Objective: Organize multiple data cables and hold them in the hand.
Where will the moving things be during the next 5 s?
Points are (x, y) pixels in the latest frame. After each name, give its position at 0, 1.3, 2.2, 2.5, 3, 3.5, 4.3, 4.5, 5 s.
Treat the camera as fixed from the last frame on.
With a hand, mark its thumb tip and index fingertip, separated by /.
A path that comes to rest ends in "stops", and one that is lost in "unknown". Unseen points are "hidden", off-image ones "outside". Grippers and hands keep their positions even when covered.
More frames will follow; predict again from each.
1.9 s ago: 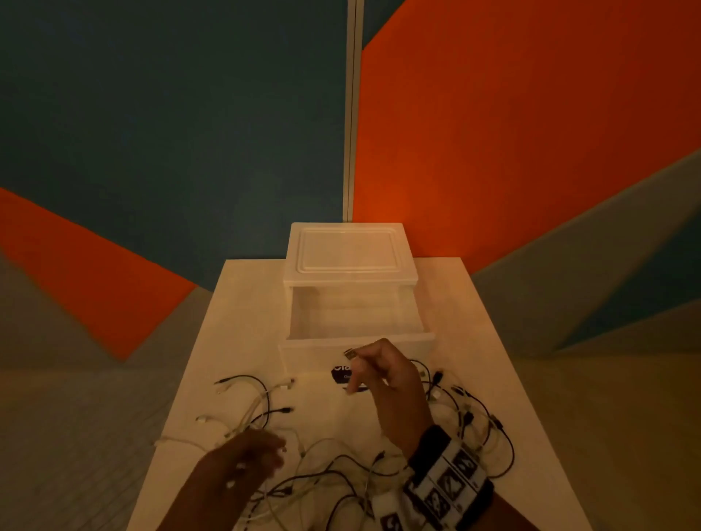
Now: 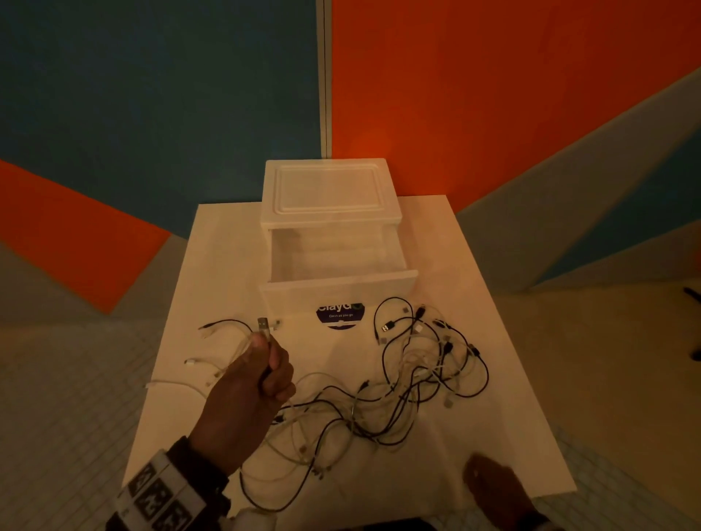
bunch of white data cables: (266, 342) (296, 332) (319, 331) (314, 323) (312, 319) (351, 319) (321, 317) (347, 332) (347, 334)
tangle of black and white cables: (367, 400) (367, 400) (367, 400) (367, 400) (348, 411) (349, 444) (350, 411) (349, 436) (359, 452)
left hand: (256, 334)/(271, 365) (298, 336)/(320, 338) (318, 336)/(344, 326) (316, 329)/(341, 341) (311, 314)/(318, 340) (343, 312)/(356, 337) (319, 313)/(328, 342) (338, 331)/(354, 350) (347, 324)/(347, 354)
right hand: (456, 458)/(463, 474) (390, 313)/(381, 319) (328, 334)/(338, 336) (326, 347)/(341, 352) (383, 327)/(370, 342) (366, 332)/(358, 345) (363, 363)/(355, 369) (363, 360)/(350, 362) (358, 362)/(355, 375)

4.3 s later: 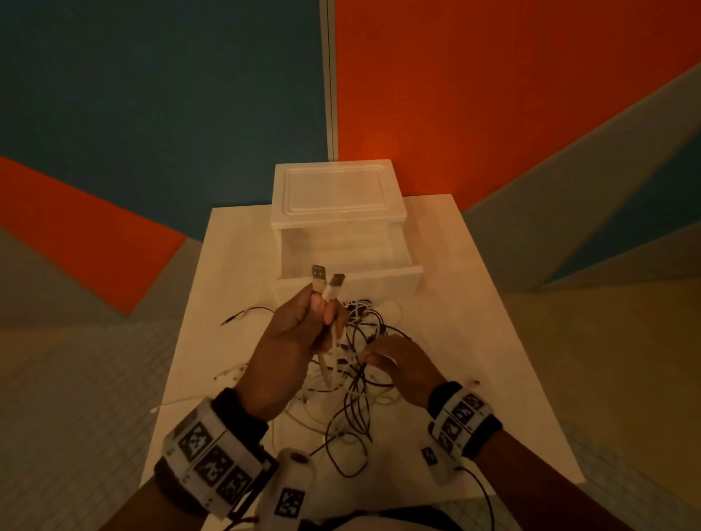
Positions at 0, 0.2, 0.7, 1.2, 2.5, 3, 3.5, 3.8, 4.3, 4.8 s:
bunch of white data cables: (326, 307) (351, 320) (351, 321) (310, 290) (360, 309) (330, 272) (314, 280) (300, 287) (300, 304) (271, 338)
tangle of black and white cables: (353, 389) (349, 404) (357, 416) (356, 389) (367, 437) (366, 402) (349, 401) stops
left hand: (323, 297)/(331, 324) (342, 318)/(356, 334) (350, 311)/(350, 339) (312, 268)/(324, 302) (346, 308)/(357, 335) (318, 266)/(329, 294) unknown
right hand: (369, 353)/(361, 359) (367, 348)/(355, 350) (362, 349)/(359, 361) (374, 363)/(374, 372) (377, 345)/(368, 358) (391, 370)/(387, 386) unknown

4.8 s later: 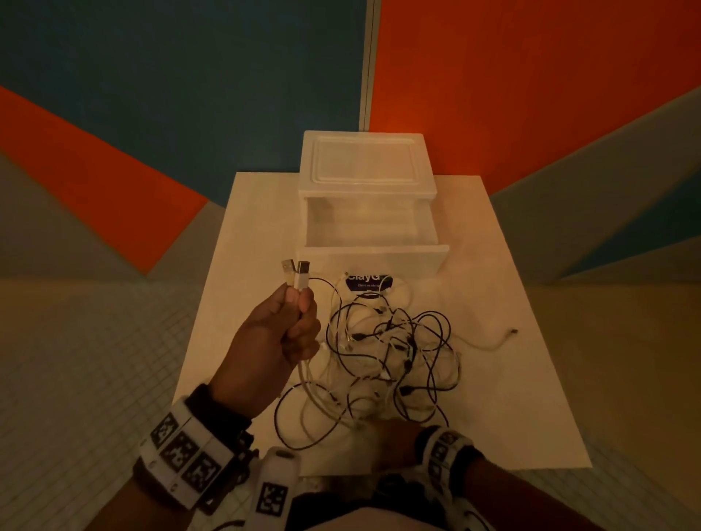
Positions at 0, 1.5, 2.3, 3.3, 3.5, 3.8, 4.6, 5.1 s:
bunch of white data cables: (300, 301) (316, 295) (316, 318) (339, 313) (344, 314) (315, 301) (287, 261) (356, 290)
left hand: (298, 295)/(306, 311) (317, 294)/(325, 314) (312, 321)/(320, 340) (337, 307)/(360, 311) (341, 313)/(363, 318) (316, 298)/(325, 311) (296, 258)/(299, 266) (356, 283)/(364, 305)
right hand: (345, 480)/(331, 422) (375, 429)/(367, 380) (392, 481)/(383, 467) (348, 322)/(345, 330) (347, 328)/(342, 329) (361, 354)/(363, 374) (395, 351)/(398, 372) (396, 292)/(396, 312)

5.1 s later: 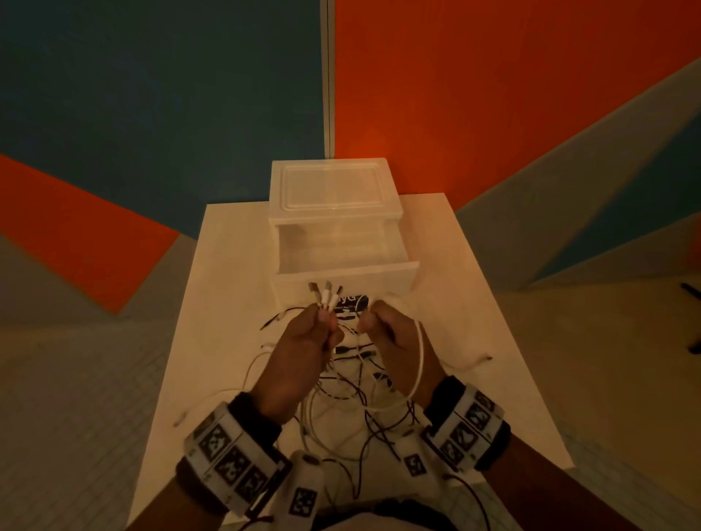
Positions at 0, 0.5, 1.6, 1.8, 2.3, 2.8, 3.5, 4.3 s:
bunch of white data cables: (325, 315) (298, 318) (297, 352) (302, 361) (292, 362) (282, 357) stops
left hand: (325, 308)/(333, 330) (296, 316)/(303, 341) (286, 364)/(285, 390) (297, 370)/(298, 393) (287, 365)/(290, 386) (282, 360)/(290, 378) (275, 371)/(283, 393) (293, 361)/(297, 377)
right hand: (364, 314)/(366, 334) (464, 508)/(474, 517) (391, 454)/(386, 465) outside (339, 420)/(339, 428) (397, 471)/(374, 475) (347, 522)/(338, 507) (408, 395)/(404, 401)

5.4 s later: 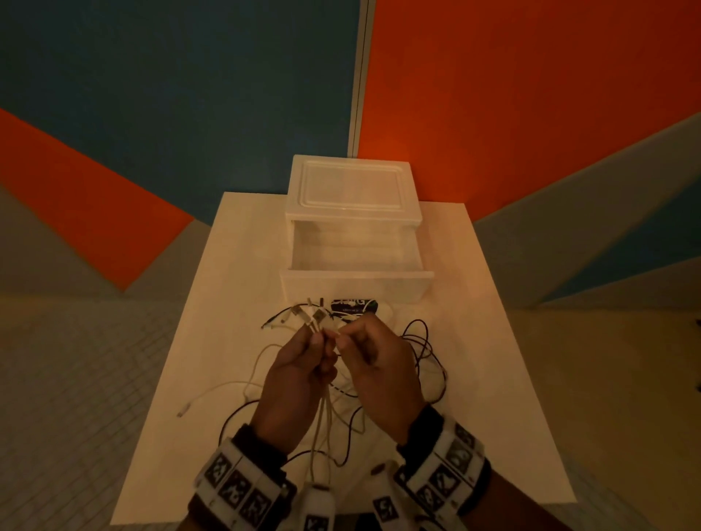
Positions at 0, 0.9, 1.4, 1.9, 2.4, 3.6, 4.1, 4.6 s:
bunch of white data cables: (323, 337) (300, 338) (325, 343) (276, 297) (325, 316) hidden hidden hidden
tangle of black and white cables: (400, 361) (400, 361) (400, 361) (359, 378) (369, 376) stops
left hand: (320, 335)/(333, 343) (299, 329)/(310, 354) (328, 335)/(349, 357) (273, 292)/(289, 321) (323, 304)/(335, 329) unknown
right hand: (340, 338)/(337, 345) (346, 410)/(347, 439) (356, 336)/(352, 353) (385, 356)/(382, 367) (444, 261)/(426, 288) unknown

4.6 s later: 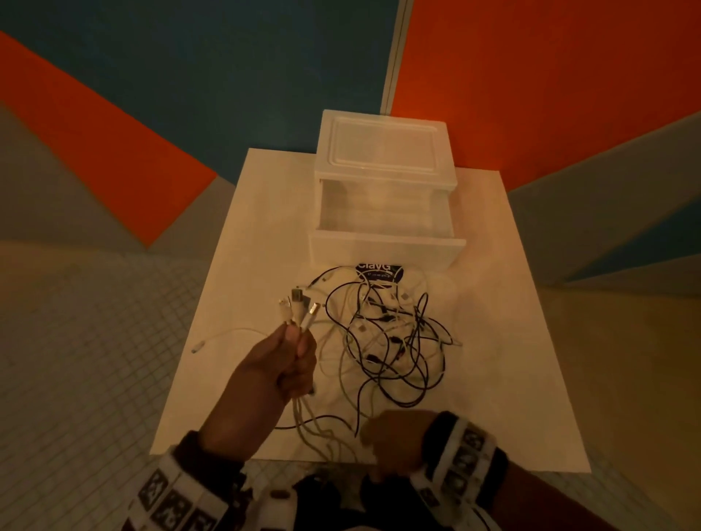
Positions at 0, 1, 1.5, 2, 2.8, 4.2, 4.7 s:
bunch of white data cables: hidden (229, 356) (215, 352) (221, 360) (282, 302) (274, 258) (252, 259)
tangle of black and white cables: (389, 342) (389, 342) (389, 342) (389, 342) (389, 342) (389, 342) (368, 333)

